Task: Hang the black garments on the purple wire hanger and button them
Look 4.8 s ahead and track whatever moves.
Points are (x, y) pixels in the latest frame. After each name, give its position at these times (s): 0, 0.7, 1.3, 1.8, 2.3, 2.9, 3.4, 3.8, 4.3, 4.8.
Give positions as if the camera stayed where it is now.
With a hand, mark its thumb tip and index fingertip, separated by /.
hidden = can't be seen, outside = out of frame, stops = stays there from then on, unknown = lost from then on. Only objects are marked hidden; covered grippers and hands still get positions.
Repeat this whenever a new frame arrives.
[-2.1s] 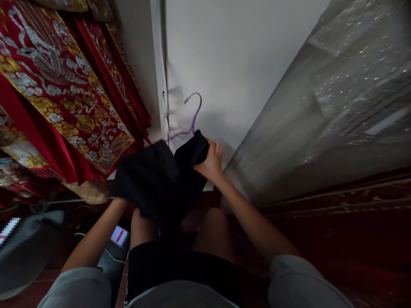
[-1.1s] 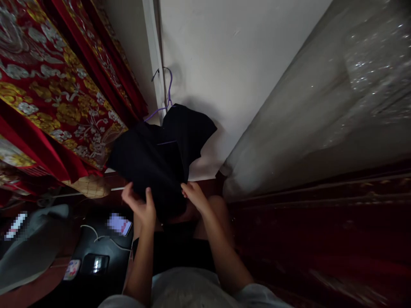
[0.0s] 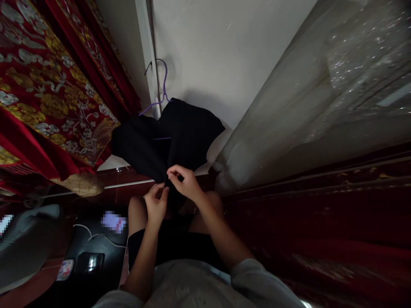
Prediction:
black garment: (170, 145) (168, 146) (164, 153) (173, 162) (179, 137) (177, 141) (174, 153) (178, 191) (182, 186) (170, 168)
left hand: (168, 187)/(169, 184) (170, 192)/(173, 186) (169, 194)/(173, 193) (173, 108)/(170, 116) (129, 155)/(130, 157) unknown
right hand: (171, 175)/(169, 176) (175, 184)/(173, 185) (180, 105)/(174, 107) (175, 121)/(169, 122) (171, 155)/(170, 158) (168, 165)/(169, 168) (177, 169)/(180, 170) (176, 185)/(170, 170) (169, 159)/(158, 154) (191, 133)/(193, 134)

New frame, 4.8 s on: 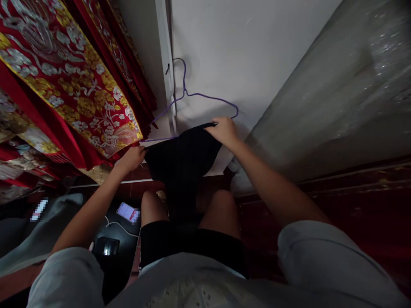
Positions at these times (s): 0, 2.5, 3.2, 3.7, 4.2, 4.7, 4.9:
black garment: (182, 163) (193, 151) (165, 177) (163, 165) (185, 155) (189, 149) (185, 145)
purple wire hanger: (184, 99) (176, 96) (148, 134) (133, 127) (154, 112) (173, 100) (173, 100)
left hand: (149, 148)/(146, 153) (153, 114)/(157, 115) (159, 139)/(157, 139) (120, 123)/(120, 119) (176, 163)/(179, 145) (185, 177)/(187, 181) (186, 175)/(191, 174)
right hand: (204, 129)/(207, 130) (243, 96)/(227, 112) (179, 182)/(167, 156) (203, 118)/(201, 128) unknown

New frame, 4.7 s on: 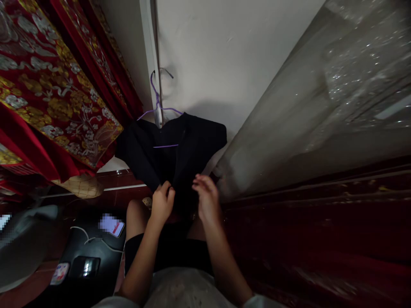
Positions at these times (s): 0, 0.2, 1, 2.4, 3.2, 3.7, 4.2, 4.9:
black garment: (177, 158) (172, 154) (174, 152) (172, 163) (172, 163) (162, 163) (164, 170) (168, 182)
left hand: (172, 188)/(174, 192) (173, 186)/(178, 185) (180, 183)/(185, 180) (161, 124)/(148, 112) (156, 128)/(145, 119) (155, 125)/(151, 120) unknown
right hand: (196, 181)/(200, 175) (172, 195)/(174, 190) (180, 186)/(180, 186) (160, 126)/(159, 128) (215, 145)/(217, 146) (182, 158)/(183, 162) (166, 170)/(162, 177) (176, 145)/(167, 133)

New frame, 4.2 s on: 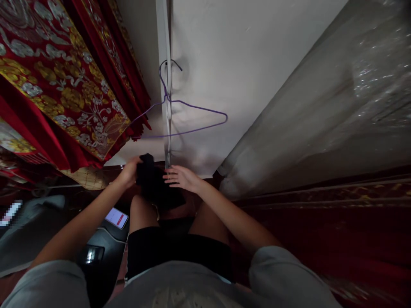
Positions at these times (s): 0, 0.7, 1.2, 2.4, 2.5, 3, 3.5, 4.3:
black garment: (171, 165) (174, 177) (173, 167) (183, 153) (188, 145) (164, 196) (169, 153) (160, 156)
purple wire hanger: (168, 104) (168, 104) (168, 104) (169, 101) (166, 93) (146, 156) (198, 93) (178, 102)
right hand: (172, 165)/(168, 172) (183, 140)/(175, 128) (196, 138)/(201, 140) (261, 97)/(227, 107) (297, 79)/(247, 82) (179, 160)/(176, 146) (209, 132)/(226, 111) (174, 185)/(176, 188)

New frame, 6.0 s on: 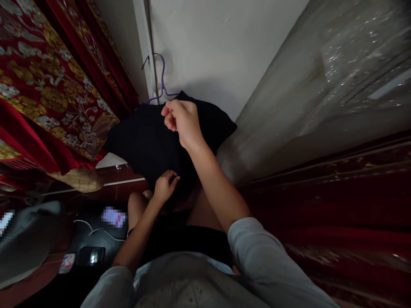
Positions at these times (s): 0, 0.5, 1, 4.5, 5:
black garment: (168, 145) (171, 151) (178, 146) (177, 154) (181, 154)
left hand: (178, 174)/(178, 174) (150, 110)/(154, 111) unknown
right hand: (167, 100)/(165, 113) (168, 134)/(168, 142) (168, 160)/(171, 164) (199, 131)/(196, 130) unknown

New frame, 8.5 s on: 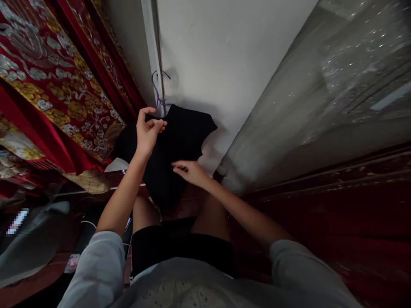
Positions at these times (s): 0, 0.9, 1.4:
black garment: (170, 150) (172, 152) (180, 156)
left hand: (164, 118)/(156, 110) (164, 152)/(157, 132) (159, 125)/(149, 112)
right hand: (174, 167)/(173, 164) (168, 98)/(169, 111) unknown

